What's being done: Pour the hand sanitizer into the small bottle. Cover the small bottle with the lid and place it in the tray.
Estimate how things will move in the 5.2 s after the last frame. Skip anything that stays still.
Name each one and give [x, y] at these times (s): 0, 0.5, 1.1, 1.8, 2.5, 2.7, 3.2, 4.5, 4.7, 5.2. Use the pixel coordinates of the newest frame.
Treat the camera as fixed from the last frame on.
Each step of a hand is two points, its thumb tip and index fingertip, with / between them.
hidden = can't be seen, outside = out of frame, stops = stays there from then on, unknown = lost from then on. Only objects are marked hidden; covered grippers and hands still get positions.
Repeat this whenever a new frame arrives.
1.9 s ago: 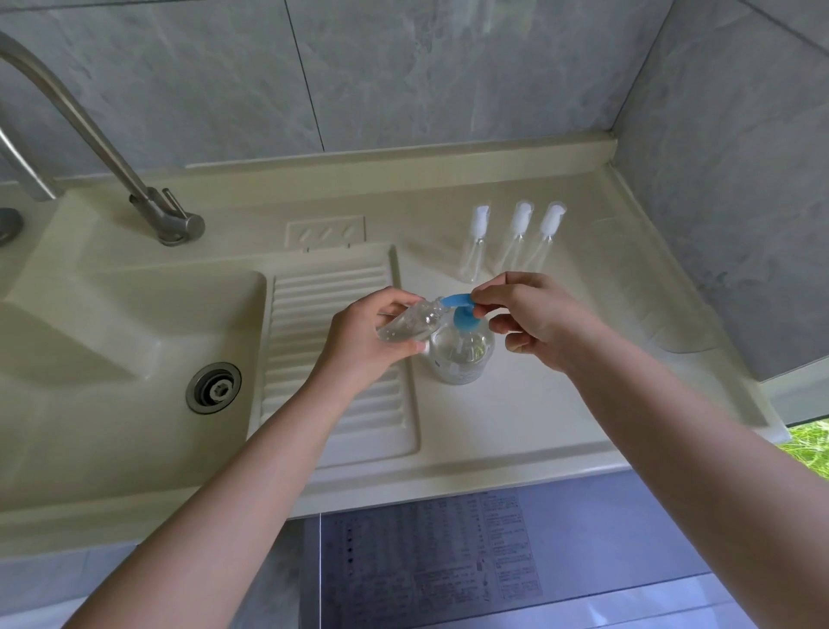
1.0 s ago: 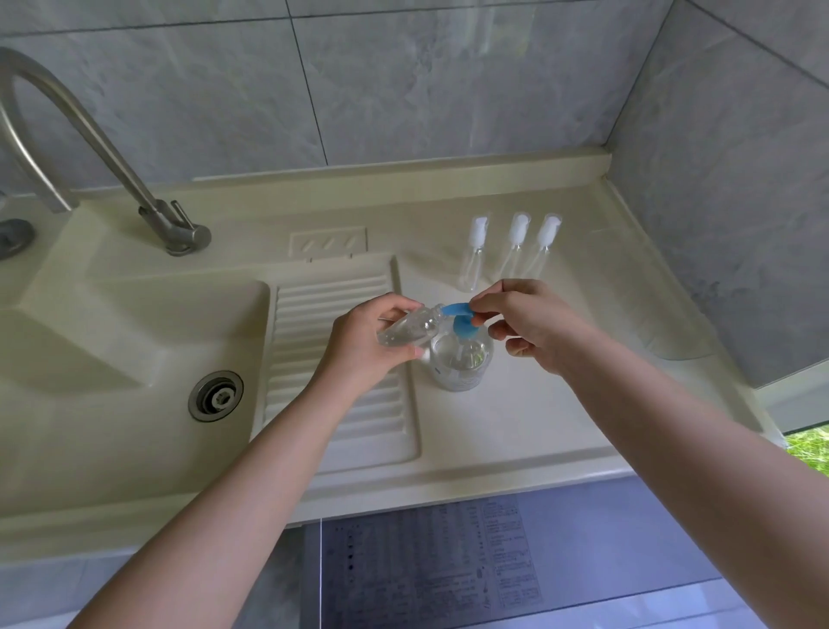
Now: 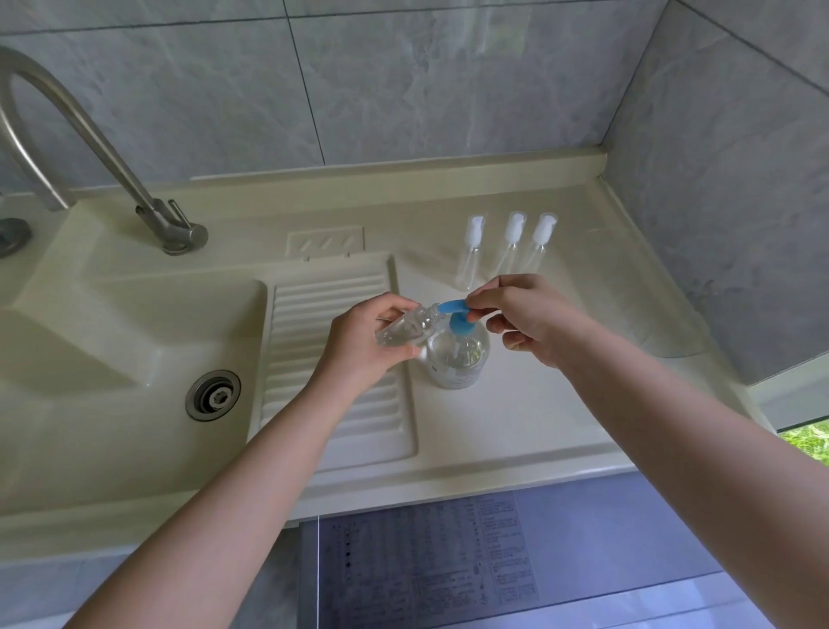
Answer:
small clear bottle: [408, 327] [407, 328] [409, 328] [409, 327] [411, 328] [408, 327] [411, 327] [410, 367] [426, 387] [478, 423]
left hand: [417, 353]/[418, 311] [416, 354]/[417, 312] [419, 353]/[420, 311] [420, 352]/[419, 311] [422, 353]/[421, 311] [422, 352]/[420, 311] [422, 352]/[422, 312] [431, 379]/[410, 344] [450, 403]/[424, 363] [500, 437]/[468, 396]
right hand: [473, 307]/[470, 305] [473, 308]/[470, 307] [474, 308]/[471, 306] [473, 306]/[470, 305] [475, 309]/[471, 306] [474, 308]/[472, 305] [475, 309]/[472, 305] [605, 300]/[601, 298] [636, 340]/[636, 338] [602, 397]/[620, 381]

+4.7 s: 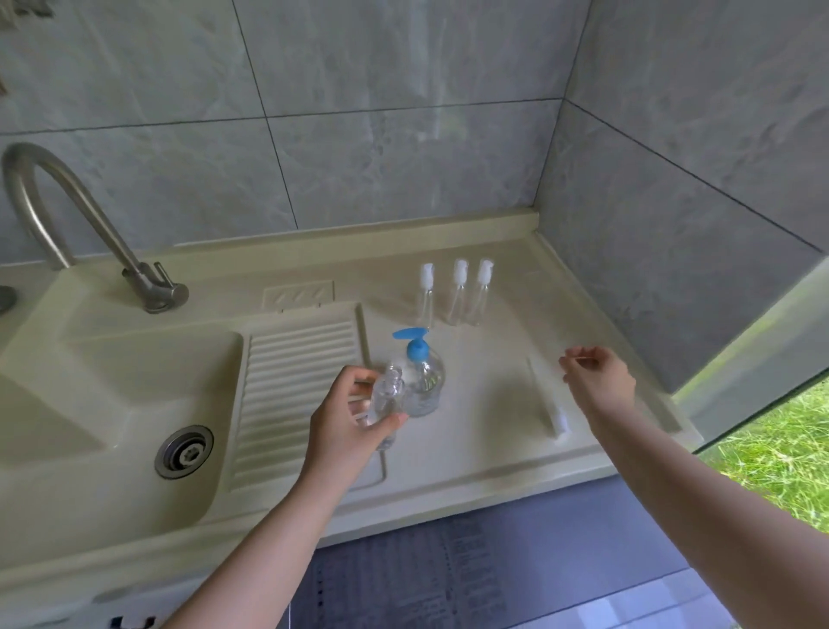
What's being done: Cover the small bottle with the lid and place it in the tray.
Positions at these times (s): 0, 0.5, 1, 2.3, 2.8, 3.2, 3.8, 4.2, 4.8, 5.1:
small clear bottle: [386, 405] [430, 429] [412, 449] [358, 487] [352, 505] [348, 506] [362, 499] [420, 476] [553, 420] [600, 347]
white pump lid with tube: [556, 419] [561, 413] [558, 336] [388, 425] [386, 449] [385, 443] [393, 440] [455, 410] [568, 359] [622, 297]
left hand: [408, 418]/[383, 383] [449, 439]/[419, 404] [438, 460]/[406, 422] [395, 493]/[362, 444] [399, 505]/[367, 442] [398, 498]/[359, 442] [408, 496]/[374, 444] [452, 479]/[420, 417] [575, 423]/[530, 374] [553, 384]/[540, 353]
right hand: [567, 357]/[568, 356] [550, 413]/[564, 397] [534, 333]/[532, 321] [390, 426]/[368, 384] [319, 378]/[449, 410] [336, 381]/[436, 413] [389, 448]/[400, 418] [425, 423]/[447, 418] [535, 398]/[548, 402] [589, 324]/[622, 339]

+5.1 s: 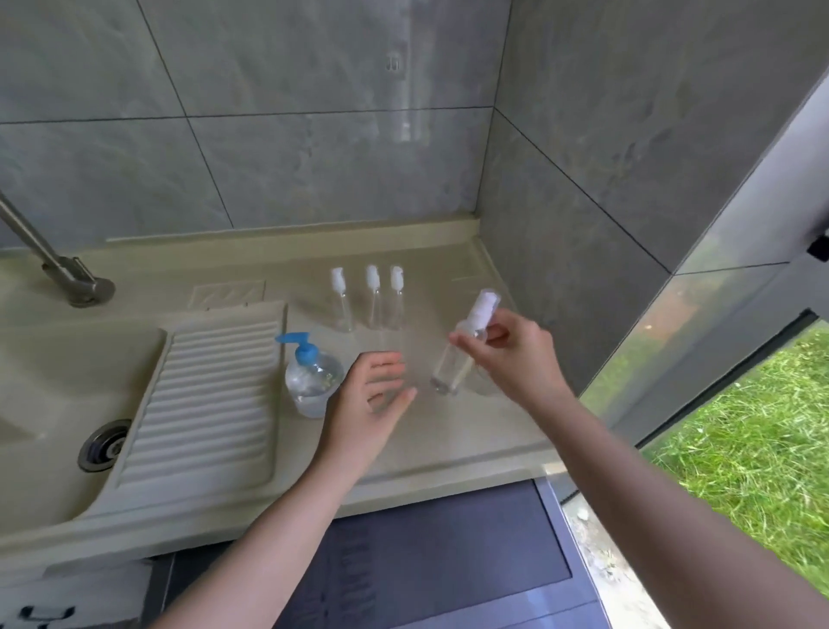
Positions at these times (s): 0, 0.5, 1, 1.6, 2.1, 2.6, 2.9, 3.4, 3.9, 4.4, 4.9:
small clear bottle: [457, 357] [471, 277] [469, 281] [467, 287] stops
white pump lid with tube: [483, 309] [483, 248] [480, 257] stops
small clear bottle: [343, 311] [343, 311] [343, 311] [343, 311] [343, 311] [343, 311] [343, 311] [303, 269] [316, 371] [321, 397] [322, 394]
white pump lid with tube: [338, 279] [338, 279] [338, 279] [338, 279] [338, 279] [338, 279] [332, 262] [319, 225] [310, 307] [314, 341] [307, 334]
left hand: [414, 392]/[402, 361] [432, 327]/[439, 310] [449, 321]/[453, 303] [447, 317]/[449, 300] [416, 284]/[418, 264] [284, 290]/[273, 261] [278, 296]/[272, 273] [305, 277]/[287, 246] [317, 378]/[300, 364] [326, 404]/[310, 390] [326, 402]/[307, 385]
right hand: [453, 334]/[484, 349] [466, 265]/[479, 270] [466, 273]/[477, 276] [464, 280]/[475, 276] [449, 259]/[456, 213] [343, 283]/[321, 255] [339, 275]/[320, 265] [316, 226]/[295, 207] [288, 321]/[311, 301] [311, 338]/[331, 294] [282, 340]/[317, 293]

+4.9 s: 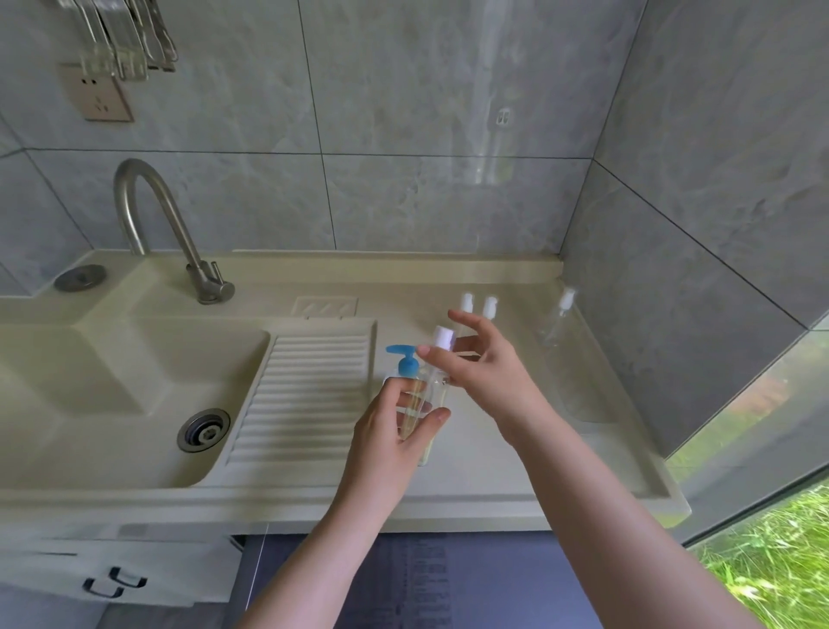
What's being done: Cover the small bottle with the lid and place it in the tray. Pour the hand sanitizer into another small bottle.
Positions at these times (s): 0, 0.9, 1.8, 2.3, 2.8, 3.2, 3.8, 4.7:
small clear bottle: [425, 405] [387, 421] [361, 395] [361, 382] [366, 369] stops
white pump lid with tube: [442, 344] [534, 302] [489, 435] [479, 441] stops
left hand: [444, 409]/[425, 392] [403, 416]/[387, 401] [377, 401]/[364, 384] [363, 391]/[360, 362] [364, 377]/[365, 343] [364, 378]/[365, 346] [365, 378]/[367, 345] [364, 384]/[363, 353]
right hand: [418, 346]/[444, 310] [524, 300]/[541, 289] [482, 444]/[491, 435] [417, 345]/[409, 346] [414, 350]/[409, 351] stops

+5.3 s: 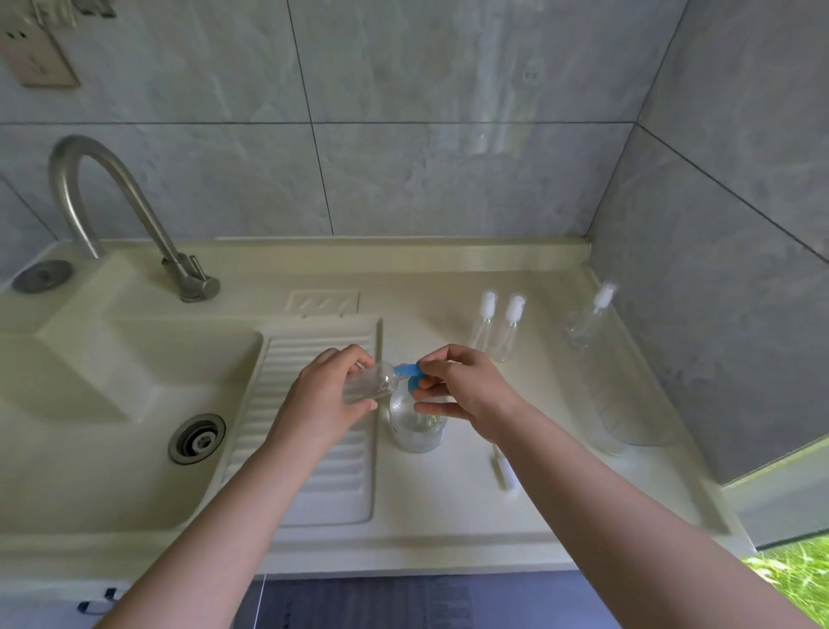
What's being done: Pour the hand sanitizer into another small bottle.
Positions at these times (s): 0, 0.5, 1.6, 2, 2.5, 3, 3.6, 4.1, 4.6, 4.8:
left hand: [376, 405]/[373, 370] [374, 405]/[372, 371] [376, 396]/[381, 351] [375, 395]/[380, 349] [375, 394]/[379, 350] [374, 396]/[377, 355] stops

